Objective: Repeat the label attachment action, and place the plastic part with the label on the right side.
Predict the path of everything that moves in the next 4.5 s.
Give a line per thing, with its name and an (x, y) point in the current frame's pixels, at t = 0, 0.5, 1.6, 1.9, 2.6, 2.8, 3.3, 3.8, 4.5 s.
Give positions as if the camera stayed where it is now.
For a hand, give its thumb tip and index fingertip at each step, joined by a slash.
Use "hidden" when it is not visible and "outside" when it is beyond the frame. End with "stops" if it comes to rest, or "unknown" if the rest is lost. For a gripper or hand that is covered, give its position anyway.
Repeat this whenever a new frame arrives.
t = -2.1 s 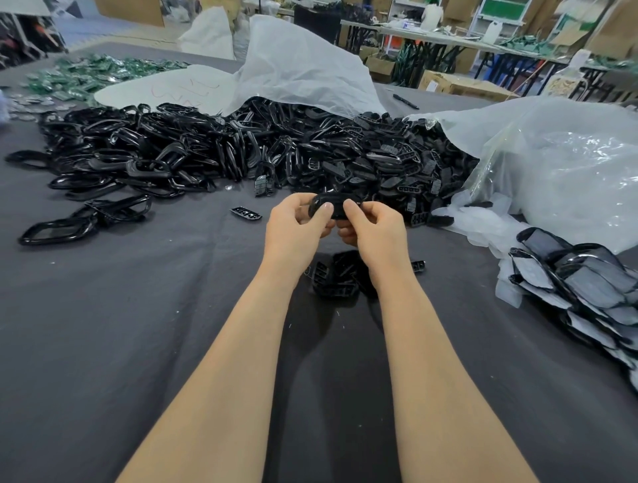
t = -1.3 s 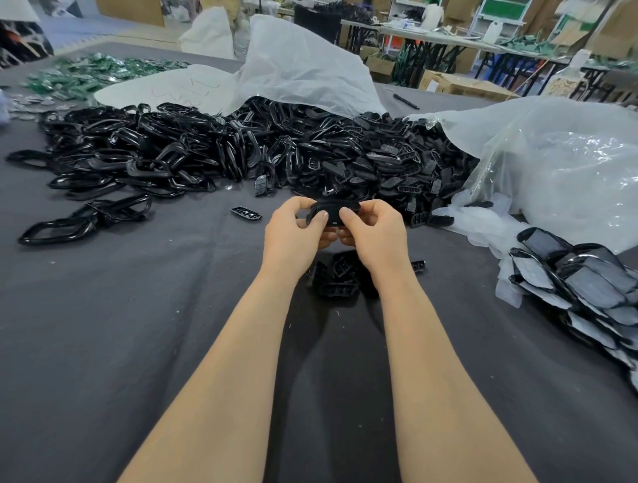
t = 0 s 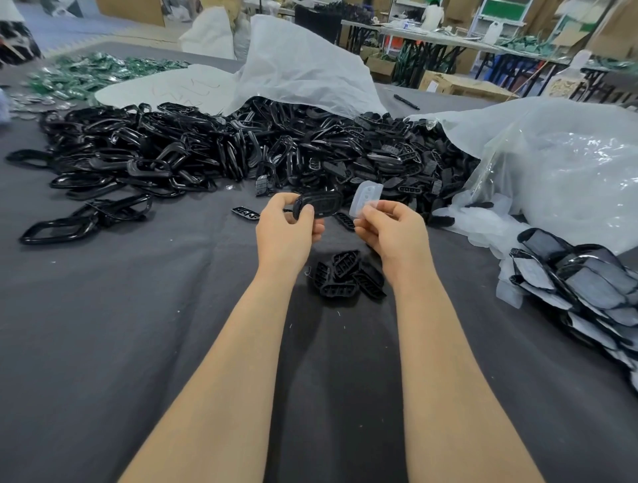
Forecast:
black oval plastic shell: (317, 204) (318, 205) (318, 205) (326, 203) (336, 208) (338, 209) (340, 212) (334, 209) (327, 199)
translucent white label: (366, 198) (372, 205) (326, 206) (331, 210) (340, 209) (342, 209) (342, 213) (335, 211) (339, 201)
left hand: (305, 206)/(302, 196) (305, 205)/(302, 195) (312, 206)/(309, 195) (313, 206)/(316, 193) (327, 208)/(333, 200) (327, 210)/(333, 201) (329, 214)/(335, 203) (326, 209)/(325, 199) (316, 204)/(316, 195)
right hand: (364, 209)/(365, 205) (379, 213)/(373, 193) (339, 212)/(336, 206) (346, 207)/(341, 203) (351, 206)/(357, 206) (352, 209)/(364, 204) (351, 214)/(355, 208) (347, 209)/(356, 193) (357, 198)/(360, 197)

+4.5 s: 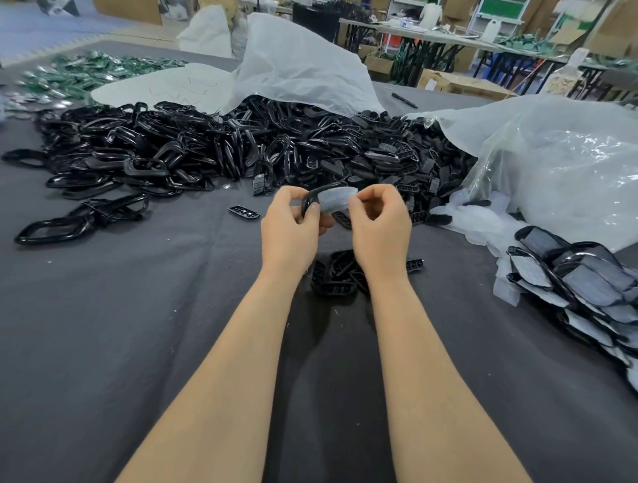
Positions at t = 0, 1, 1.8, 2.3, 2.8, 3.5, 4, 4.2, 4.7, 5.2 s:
black oval plastic shell: (325, 197) (329, 203) (335, 209) (334, 214) (330, 214) (326, 217) (327, 218) (326, 218) (329, 219) (334, 222)
translucent white label: (337, 199) (333, 205) (338, 211) (335, 215) (331, 214) (328, 217) (331, 218) (329, 218) (330, 219) (335, 222)
left hand: (314, 202)/(313, 193) (322, 203)/(326, 194) (319, 206)/(330, 196) (323, 214)/(327, 203) (321, 215)/(322, 201) (320, 214)/(321, 212) (324, 207)/(326, 208) (318, 210)/(323, 208) (313, 212)/(329, 206) (318, 215)/(333, 209)
right hand: (355, 196)/(358, 195) (352, 201)/(346, 198) (349, 212)/(354, 204) (350, 212)/(352, 210) (344, 217)/(349, 209) (339, 217)/(344, 211) (339, 216)/(344, 208) (337, 216)/(342, 209) (343, 213)/(345, 209) (342, 215)/(334, 207)

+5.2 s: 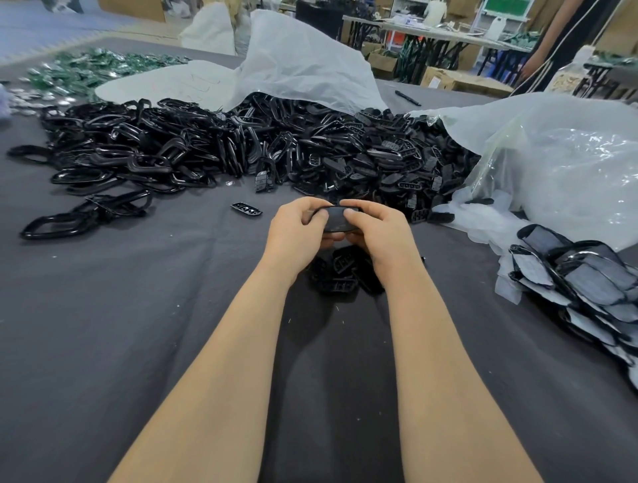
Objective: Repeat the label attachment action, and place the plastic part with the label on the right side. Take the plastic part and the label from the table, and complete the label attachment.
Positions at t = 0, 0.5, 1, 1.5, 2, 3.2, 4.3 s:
left hand: (320, 212)/(336, 206) (323, 219)/(330, 207) (323, 222)/(332, 202) (327, 223)/(331, 203) (322, 222)/(327, 198) (321, 214)/(327, 210) (574, 259)/(562, 245)
right hand: (344, 213)/(336, 204) (347, 211)/(341, 207) (350, 214)/(346, 206) (344, 218)/(340, 206) (350, 221)/(340, 207) (349, 212)/(342, 211) (622, 285)/(637, 292)

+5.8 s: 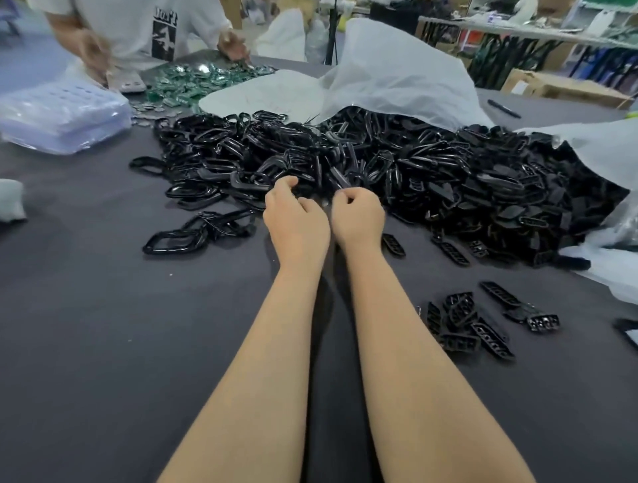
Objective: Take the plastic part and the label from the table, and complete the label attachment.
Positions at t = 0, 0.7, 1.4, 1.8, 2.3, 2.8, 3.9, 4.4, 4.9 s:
black oval plastic shell: hidden (421, 239) (393, 194) (403, 211) (402, 219) (423, 234) (441, 235) (453, 239) (449, 249)
glossy black plastic ring frame: hidden (429, 214) hidden hidden hidden (365, 216) stops
small black button insert: (454, 253) (454, 253) (454, 253) (401, 259) (440, 238) (455, 232) (441, 239) (447, 239) (444, 248)
left hand: (294, 197)/(292, 176) (408, 232)/(403, 227) (394, 202)/(394, 206) (390, 222)/(393, 209) (387, 229)/(384, 212) (399, 235)/(406, 221) (425, 236)/(439, 225) (440, 240)/(444, 228) (440, 243)/(445, 241)
right hand: (342, 197)/(327, 210) (439, 236)/(443, 233) (427, 252)/(417, 227) (406, 257)/(407, 250) (445, 250)/(445, 246) (457, 247)/(465, 211) (463, 237)/(466, 234) (461, 238)/(468, 238) (459, 248)/(460, 252)

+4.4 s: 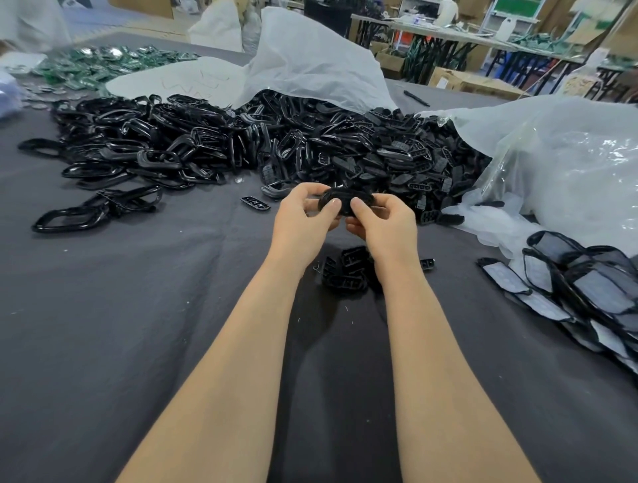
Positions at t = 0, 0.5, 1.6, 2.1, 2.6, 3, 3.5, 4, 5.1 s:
black oval plastic shell: (345, 201) (344, 211) (400, 189) (336, 199) (336, 200) (341, 193) (340, 196) (343, 196) (357, 198)
small black button insert: (345, 203) (344, 212) (403, 190) (339, 201) (340, 200) (344, 193) (344, 196) (346, 197) hidden
bunch of translucent white labels: hidden hidden (416, 207) (392, 211) (381, 221) stops
translucent white label: hidden hidden hidden (406, 191) (417, 194) (410, 196) (406, 201) (378, 183) (360, 199)
left hand: (334, 202)/(334, 190) (336, 206)/(335, 201) (387, 187)/(386, 184) (322, 197)/(319, 191) (323, 195)/(318, 192) (327, 187)/(324, 186) (328, 191)/(324, 188) (331, 194)/(330, 188) (343, 200)/(347, 187)
right hand: (354, 200)/(358, 200) (354, 211)/(355, 214) (414, 219)/(425, 209) (414, 200)/(405, 209) (432, 202)/(421, 202) (409, 208)/(416, 197) (420, 202)/(414, 201) (391, 191)/(391, 182) (372, 198)/(371, 195)

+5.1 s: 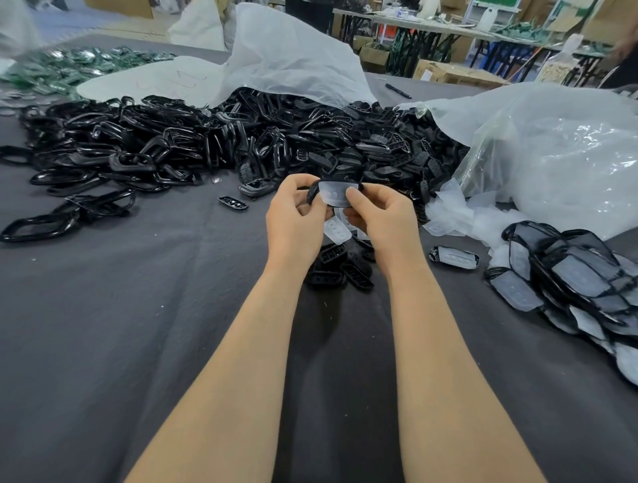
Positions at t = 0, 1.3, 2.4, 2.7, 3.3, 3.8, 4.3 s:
black oval plastic shell: (334, 192) (337, 198) (322, 200) (322, 198) (309, 199) (325, 197) (333, 203)
translucent white label: (337, 193) (338, 198) (322, 199) (321, 198) (311, 197) (326, 197) (332, 202)
left hand: (320, 195)/(322, 182) (329, 197)/(324, 186) (323, 202)/(326, 195) (326, 199)/(328, 193) (319, 193)/(321, 182) (325, 197)/(333, 188) (331, 202)/(338, 192)
right hand: (349, 191)/(348, 189) (348, 203)/(347, 198) (339, 194)/(342, 186) (337, 195)/(336, 189) (328, 193)/(323, 191) (340, 190)/(341, 193) (345, 201)/(344, 202)

